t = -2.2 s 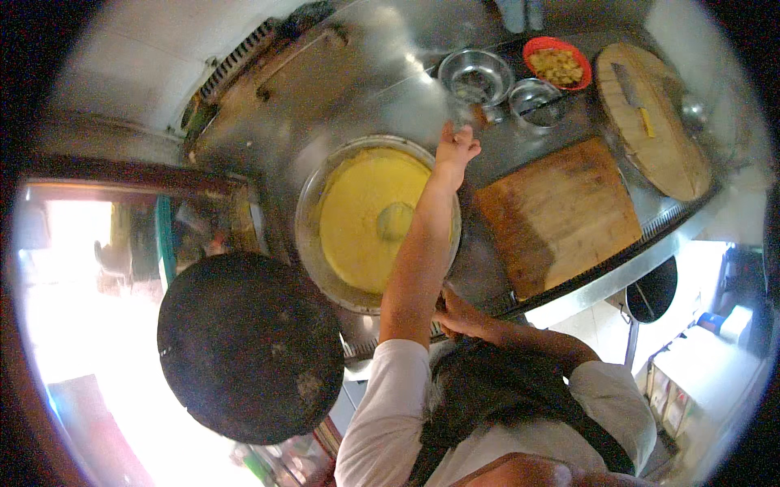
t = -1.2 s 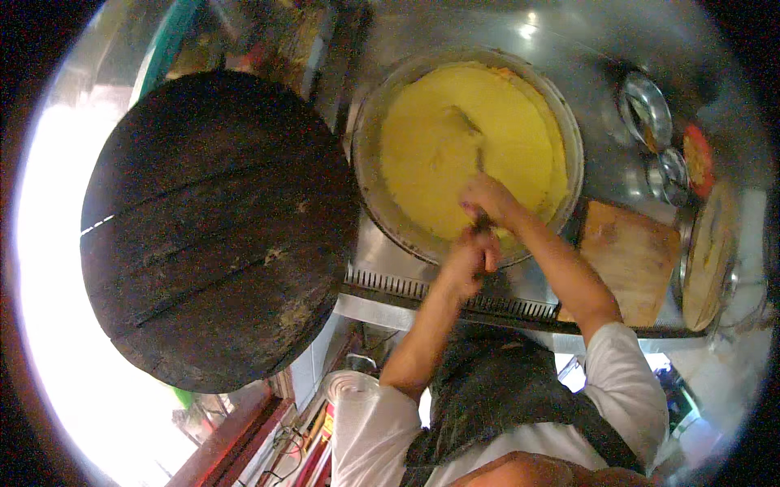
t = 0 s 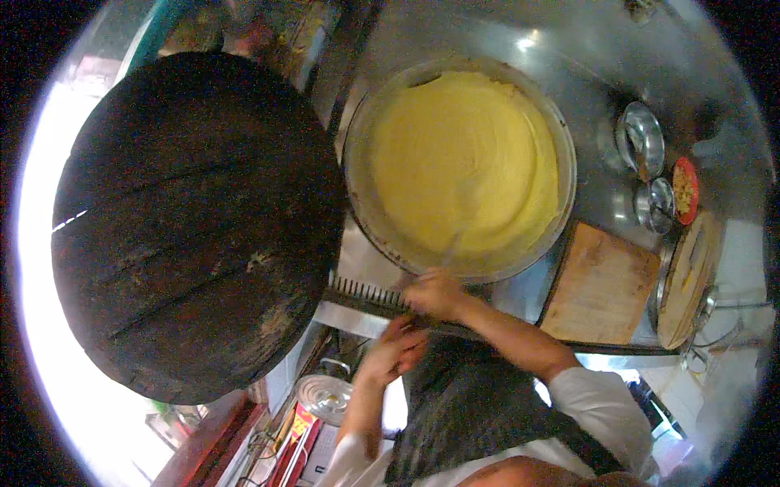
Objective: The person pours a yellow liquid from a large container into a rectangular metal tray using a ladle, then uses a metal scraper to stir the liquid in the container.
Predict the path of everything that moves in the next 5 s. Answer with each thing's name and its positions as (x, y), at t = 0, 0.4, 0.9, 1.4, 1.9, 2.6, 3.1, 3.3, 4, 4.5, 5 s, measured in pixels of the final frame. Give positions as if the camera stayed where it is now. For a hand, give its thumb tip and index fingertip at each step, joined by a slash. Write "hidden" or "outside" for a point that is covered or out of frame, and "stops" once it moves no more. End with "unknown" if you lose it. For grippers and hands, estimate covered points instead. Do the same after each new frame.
long steel ladle with wooden handle: (450, 251) (418, 256) (433, 186) (455, 245) (417, 201) (406, 213) (463, 242) (440, 203) (477, 266) (479, 264) (483, 265)
small steel bowl with black utensil: (656, 205) (656, 205) (656, 205) (656, 205) (656, 205) (656, 205) (656, 205) (656, 205) (660, 201) (653, 201) (669, 231)
left hand: (427, 328)/(428, 313) (411, 310)/(410, 298) (436, 266)/(435, 252) (428, 314)/(431, 301) (424, 283)/(424, 273) (432, 281)/(431, 275) (437, 303)/(436, 302) (441, 274)/(431, 286) (448, 316)/(449, 313) (447, 320)/(443, 321) (452, 324)/(448, 325)
right hand: (414, 284)/(422, 286) (398, 278)/(406, 277) (411, 236)/(414, 237) (414, 249)/(411, 245) (406, 251)/(407, 250) (402, 261)/(409, 266) (417, 264)/(426, 266) (407, 240)/(415, 239) (635, 206)/(644, 199) (642, 222)/(642, 218) (640, 186)/(642, 184)

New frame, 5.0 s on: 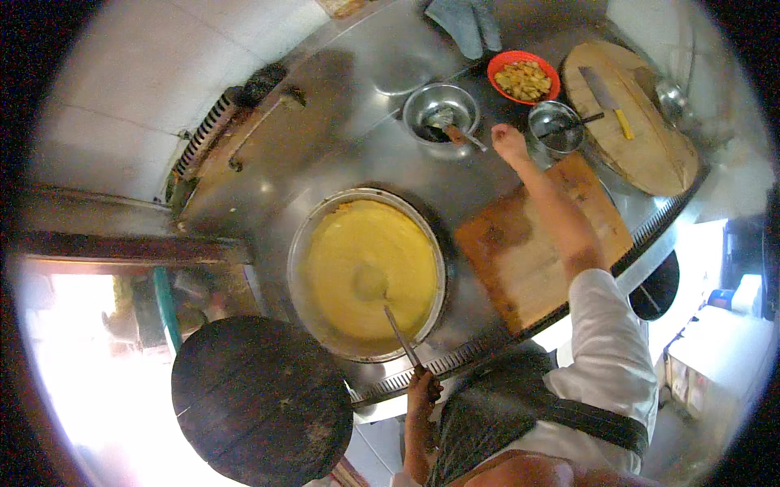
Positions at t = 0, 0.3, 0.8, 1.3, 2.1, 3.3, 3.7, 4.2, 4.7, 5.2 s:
long steel ladle with wooden handle: (395, 328) (396, 328) (397, 331) (397, 331) (385, 320) (401, 312) (405, 313) (401, 306) (394, 299) (397, 293)
small metal scraper: (458, 130) (462, 136) (503, 148) (377, 316) (327, 385) (298, 328) (296, 328) (296, 326) (309, 322) (314, 321)
larger steel bowl with brush: (441, 117) (450, 126) (475, 162) stops
left hand: (430, 373)/(429, 375) (434, 376)/(435, 377) (423, 370)/(421, 365) (416, 333)/(423, 326) (362, 398)/(357, 391) (314, 344)/(314, 335) (315, 341)/(315, 334) (311, 338)/(311, 331) (316, 333)/(316, 328) (319, 340)/(317, 329)
right hand: (493, 137)/(496, 132) (477, 140)/(477, 145) (528, 163)/(529, 157) (440, 333)/(439, 326) (406, 345)/(412, 342) (435, 340)/(444, 334) (433, 344)/(442, 339) (436, 333)/(443, 328) (432, 327)/(440, 319) (437, 325)/(445, 321)

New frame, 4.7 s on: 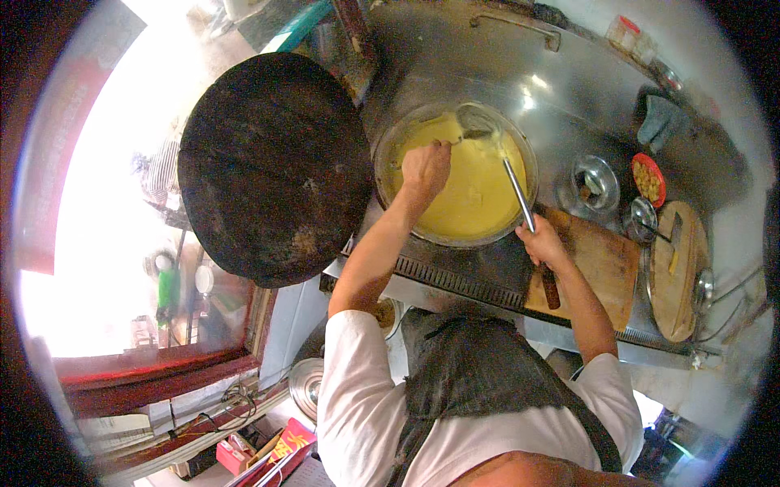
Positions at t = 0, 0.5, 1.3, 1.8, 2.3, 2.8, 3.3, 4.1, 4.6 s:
long steel ladle with wooden handle: (516, 190) (517, 189) (496, 213) (493, 216) (501, 215) (494, 206) stops
small metal scraper: (467, 136) (461, 142) (465, 195) (443, 170) (444, 160) (465, 189) (456, 184) (462, 195) (452, 181)
left hand: (438, 153)/(438, 151) (425, 162)/(430, 154) (459, 216)/(467, 218) (453, 204)/(448, 192) (438, 188)/(437, 185) (452, 227)/(450, 216) (450, 214)/(450, 210) (450, 224)/(452, 219) (445, 220)/(446, 207)
right hand: (521, 230)/(530, 231) (521, 234)/(530, 236) (503, 245)/(512, 245) (497, 250)/(506, 252) (505, 246)/(513, 252) (495, 229)/(503, 234) (491, 231)/(493, 238) (497, 220)/(493, 230) (492, 224)/(489, 224)

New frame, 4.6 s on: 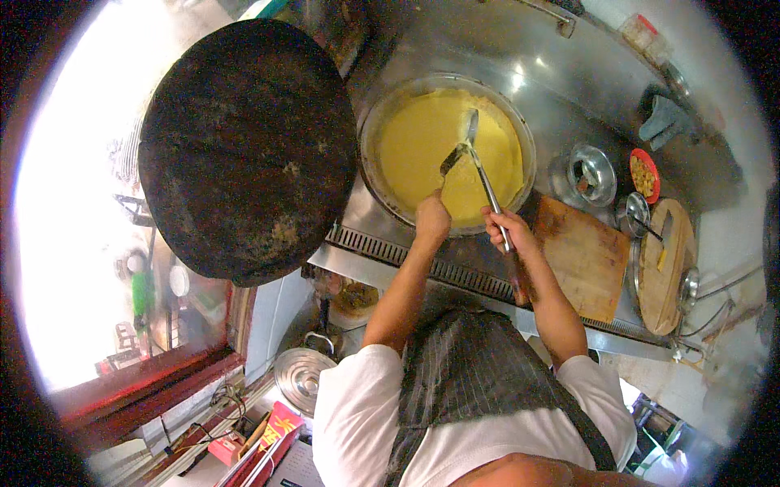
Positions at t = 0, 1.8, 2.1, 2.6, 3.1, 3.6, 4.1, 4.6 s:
long steel ladle with wooden handle: (490, 195) (497, 212) (498, 212) (502, 207) (504, 208) (503, 203) (506, 214) (504, 215)
small metal scraper: (447, 166) (452, 140) (446, 146) (446, 148) (447, 156) (444, 157) (449, 150) (464, 146)
left hand: (438, 207)/(439, 192) (427, 180)/(434, 163) (432, 186)/(438, 173) (442, 196)/(442, 177) (449, 202)/(451, 187) (444, 207)/(445, 192) (433, 192)/(436, 182) (427, 187)/(435, 171)
right hand: (491, 215)/(486, 214) (517, 249)/(527, 249) (515, 248)/(524, 251) (510, 241)/(519, 250) (506, 238)/(510, 251) (505, 231)/(506, 248) (511, 245)/(515, 256) (520, 243)/(531, 246)

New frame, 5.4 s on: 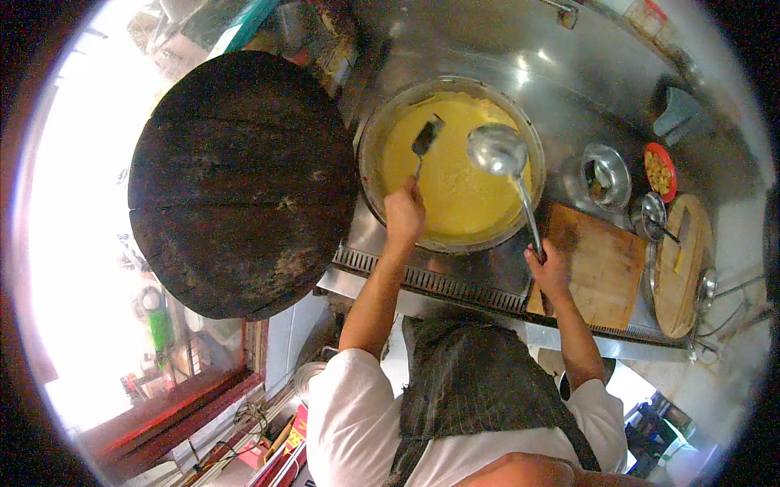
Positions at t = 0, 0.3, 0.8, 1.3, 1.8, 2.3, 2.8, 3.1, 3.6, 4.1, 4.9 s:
long steel ladle with wooden handle: (528, 212) (532, 222) (518, 229) (512, 235) (531, 230) (519, 229) (521, 211) (521, 214) (533, 215) (526, 214) (583, 229)
small metal scraper: (423, 144) (439, 192) (454, 185) (464, 165) (414, 153) (475, 185) (460, 170) (472, 170) (452, 164) (478, 171) (415, 169)
left hand: (415, 192)/(417, 185) (424, 207)/(422, 207) (442, 213)/(443, 212) (441, 192)/(445, 191) (415, 186)/(414, 181) (456, 214)/(459, 212) (434, 209)/(436, 201) (441, 202)/(441, 190) (419, 194)/(423, 179) (435, 190)/(444, 178) (400, 194)/(398, 182)
right hand: (528, 251)/(537, 253) (529, 239)/(528, 244) (517, 249)/(524, 261) (508, 258)/(519, 266) (526, 249)/(536, 258) (515, 254)/(520, 259) (526, 240)/(533, 238) (526, 241)/(533, 236) (534, 231)/(529, 235) (532, 230)/(524, 236) (580, 250)/(570, 251)

